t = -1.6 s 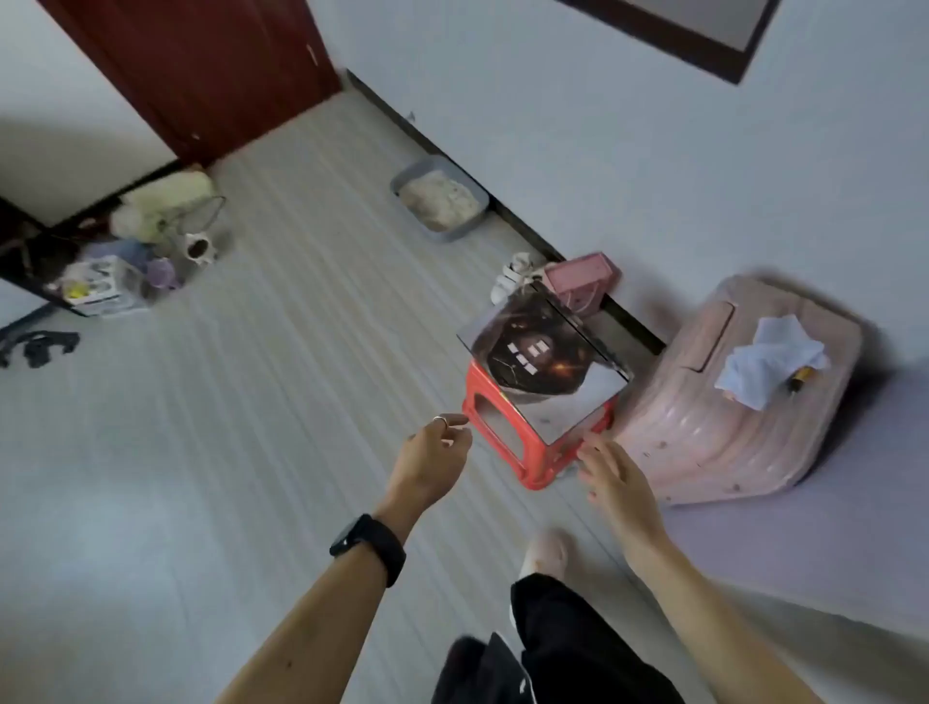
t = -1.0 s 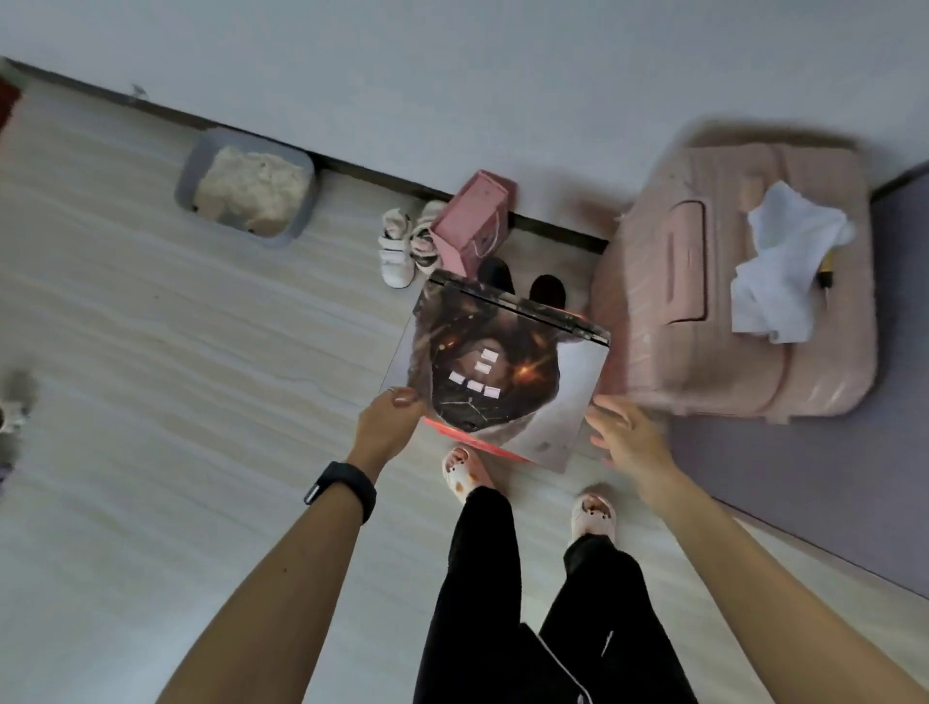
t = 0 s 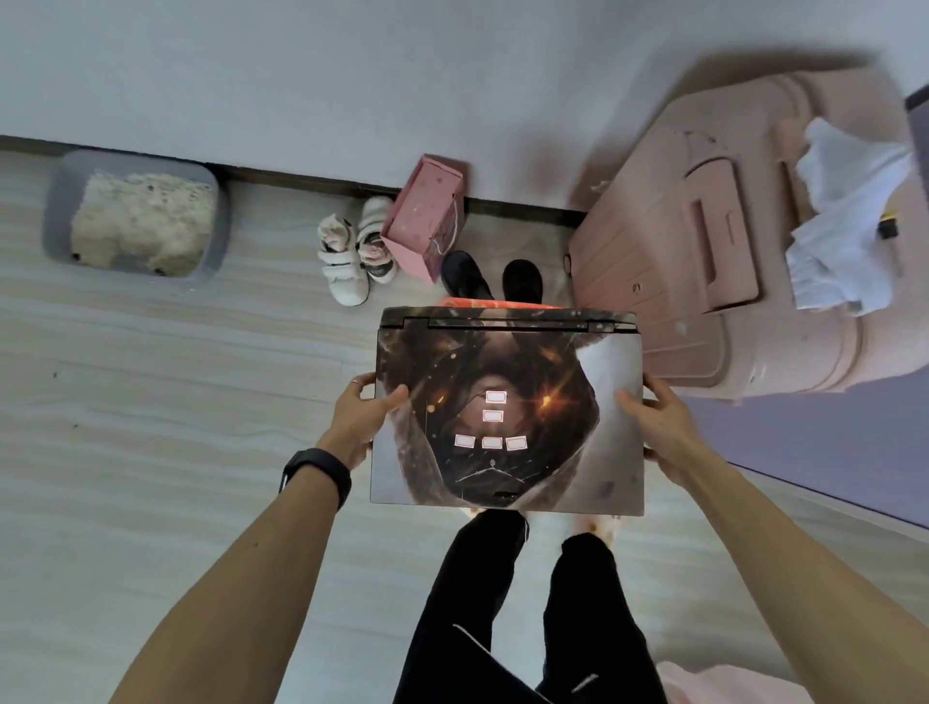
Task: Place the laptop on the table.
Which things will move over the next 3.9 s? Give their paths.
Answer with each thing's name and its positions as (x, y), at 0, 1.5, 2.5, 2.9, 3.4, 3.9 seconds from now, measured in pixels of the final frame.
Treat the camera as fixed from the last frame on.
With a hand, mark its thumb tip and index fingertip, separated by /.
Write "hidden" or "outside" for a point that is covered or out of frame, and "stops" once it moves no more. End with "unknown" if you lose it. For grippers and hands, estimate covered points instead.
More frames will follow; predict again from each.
laptop with printed lid: (508, 411) hidden hidden outside outside outside
right hand: (618, 390)/(627, 375) outside outside outside outside outside

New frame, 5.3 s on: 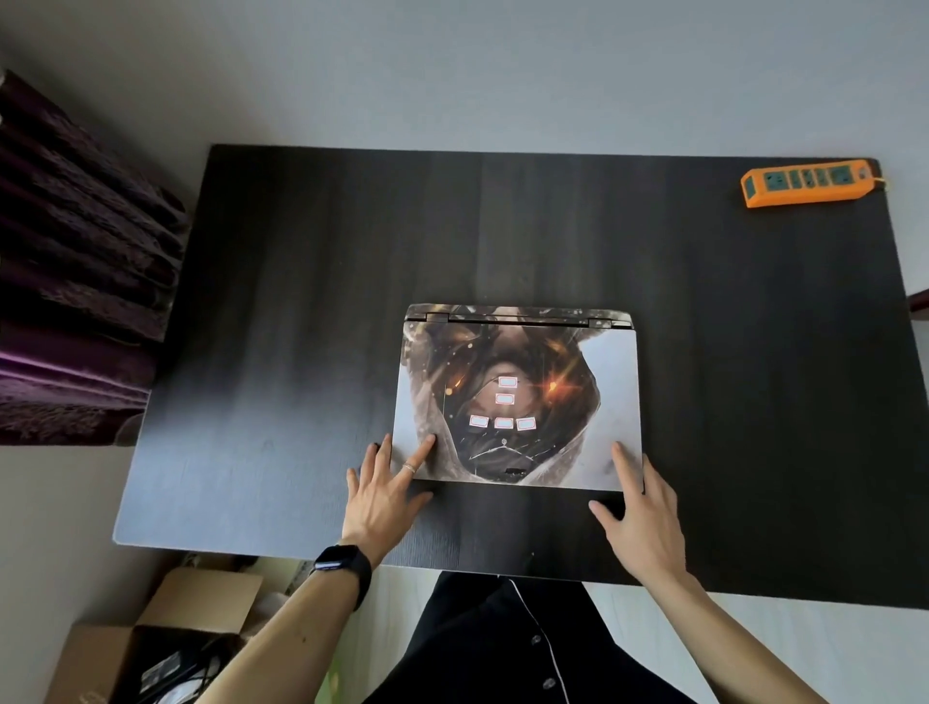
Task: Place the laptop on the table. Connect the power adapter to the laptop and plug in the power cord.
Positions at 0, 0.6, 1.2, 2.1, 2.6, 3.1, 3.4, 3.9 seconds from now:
laptop with printed lid: (518, 396) (520, 369) (527, 319) (528, 317) (505, 324) stops
left hand: (427, 489)/(425, 431) (441, 448)/(435, 386) (453, 393)/(447, 332) (435, 410)/(439, 357) (415, 483)/(410, 441) outside outside outside
right hand: (589, 503)/(618, 442) (592, 463)/(621, 392) (599, 400)/(629, 334) (590, 421)/(622, 370) (500, 486)/(489, 450) outside outside outside

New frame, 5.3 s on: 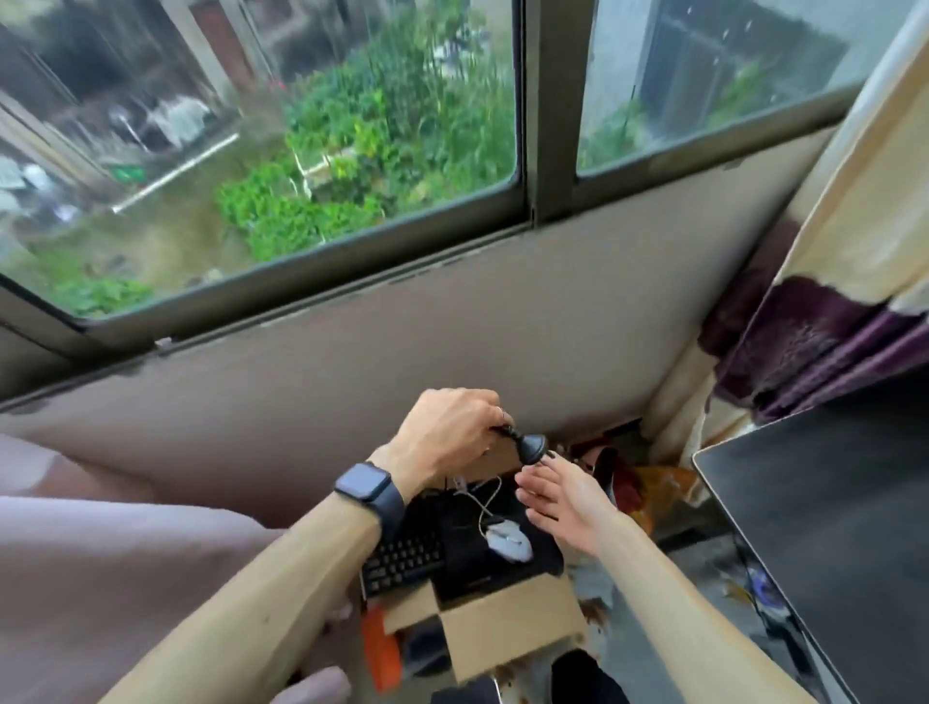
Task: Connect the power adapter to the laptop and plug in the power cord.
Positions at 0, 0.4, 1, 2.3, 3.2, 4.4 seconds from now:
black power adapter with cords: (515, 450) (517, 450) outside hidden outside outside
left hand: (509, 427)/(521, 417) (637, 321)/(616, 303) unknown
right hand: (537, 451)/(518, 471) (633, 470)/(626, 476) outside unknown

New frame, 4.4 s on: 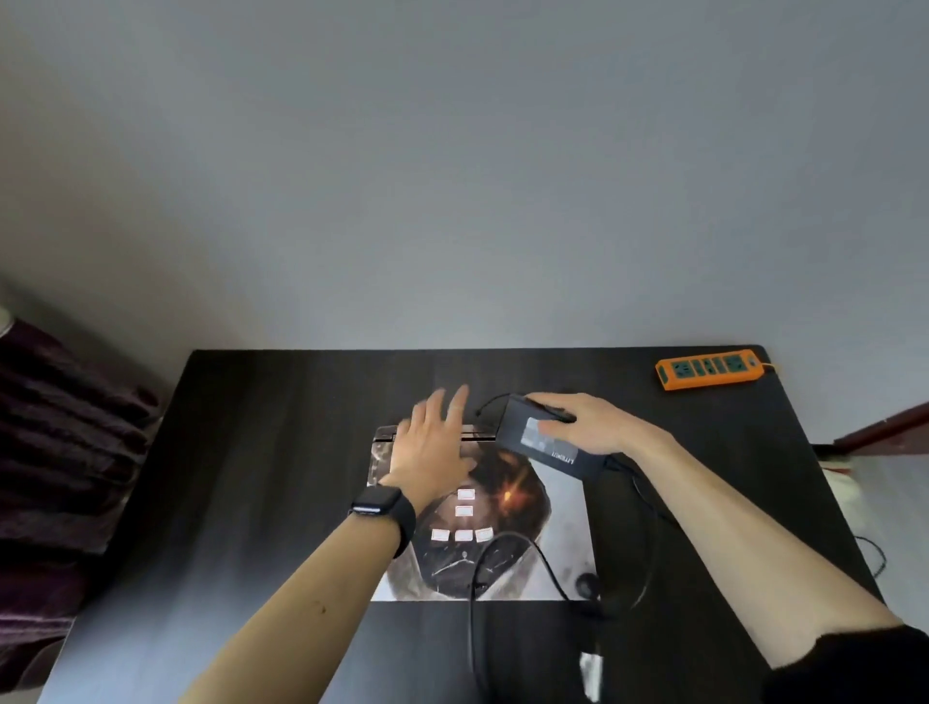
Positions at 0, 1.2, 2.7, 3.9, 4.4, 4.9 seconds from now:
black power adapter with cords: (552, 438) (675, 530) (547, 362) stops
left hand: (474, 460)/(462, 391) (594, 433)/(602, 424) (467, 431)/(470, 408) (413, 399)/(407, 377) (436, 367)/(437, 361) (486, 398)/(487, 397)
right hand: (538, 421)/(527, 393) (698, 533)/(701, 540) (581, 530)/(607, 517) (487, 440)/(494, 437) (484, 431)/(492, 424) (514, 385)/(511, 376)

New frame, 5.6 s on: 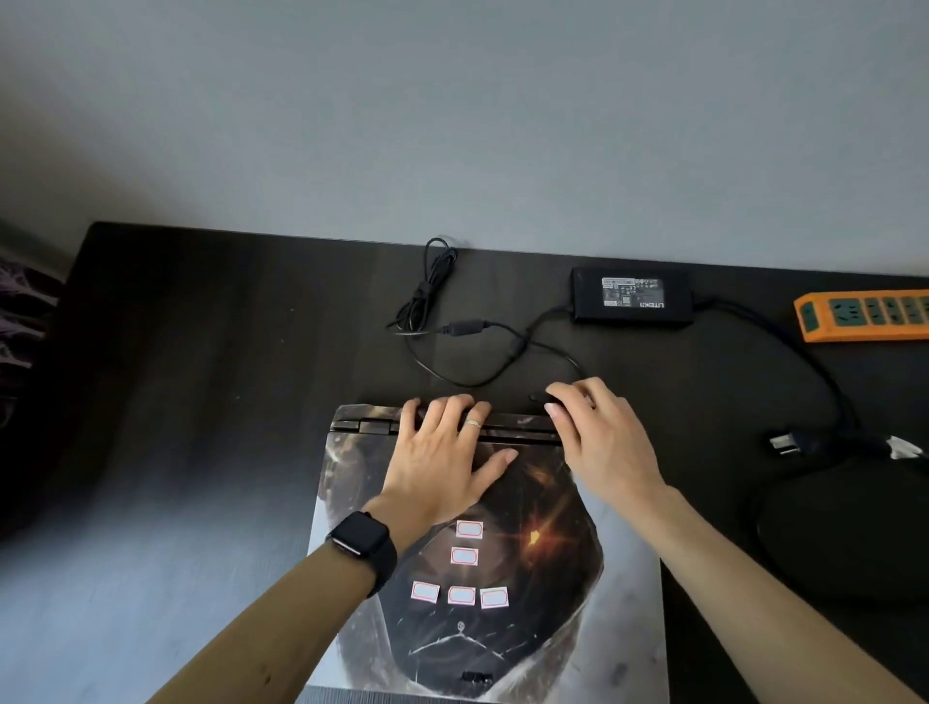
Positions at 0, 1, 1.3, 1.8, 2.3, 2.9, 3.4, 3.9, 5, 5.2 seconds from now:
laptop with printed lid: (486, 554) (488, 594) (481, 605) (475, 597) (487, 588) (489, 576) (712, 499) stops
black power adapter with cords: (630, 295) (645, 303) (644, 309) (638, 308) (637, 300) (633, 295) (634, 295) (634, 295) (695, 303) (687, 301)
left hand: (507, 448)/(479, 409) (547, 496)/(497, 452) (545, 502)/(494, 454) (542, 494)/(490, 448) (544, 471)/(505, 434) (531, 443)/(513, 409) (530, 451)/(529, 402) (592, 480)/(588, 433) (928, 366)/(922, 351) outside/(921, 310)
right hand: (556, 403)/(553, 392) (572, 421)/(549, 410) (571, 433)/(550, 420) (560, 465)/(545, 427) (567, 372)/(593, 320) (599, 398)/(587, 387) (584, 433)/(582, 421) (699, 498)/(696, 475) outside outside

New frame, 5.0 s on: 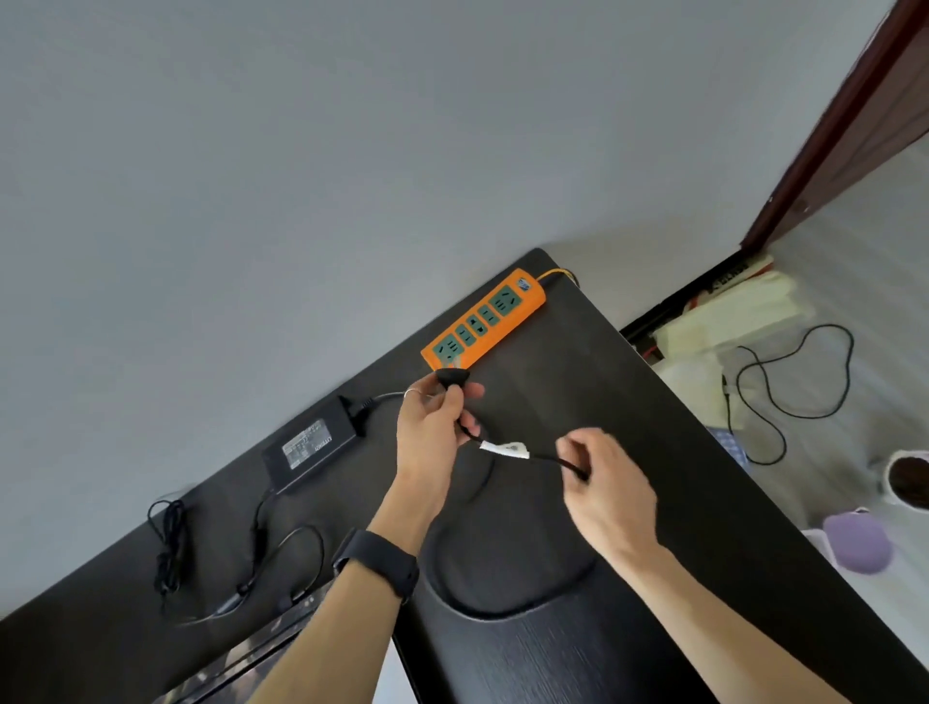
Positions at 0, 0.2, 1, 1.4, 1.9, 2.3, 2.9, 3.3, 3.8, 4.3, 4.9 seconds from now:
black power adapter with cords: (311, 443) (308, 444) (302, 444) (298, 444) (291, 449) (287, 447) (279, 451) (309, 437) (318, 430) stops
orange power strip: (483, 322) (483, 322) (483, 322) (483, 322) (483, 322) (483, 322) (487, 317) (480, 300) (485, 294) stops
left hand: (452, 392)/(451, 377) (437, 362)/(431, 351) (429, 359)/(423, 339) (435, 348)/(432, 333) (438, 345)/(431, 327) (444, 336)/(443, 326) (438, 336)/(437, 325) (445, 324)/(431, 311) outside/(349, 673) outside outside
right hand: (560, 448)/(565, 447) (596, 396)/(615, 393) (546, 403)/(592, 363) (544, 400)/(592, 362) (546, 400)/(592, 361) (548, 399)/(595, 360) (543, 412)/(592, 363) (546, 427)/(579, 369) (500, 591)/(497, 539) outside outside

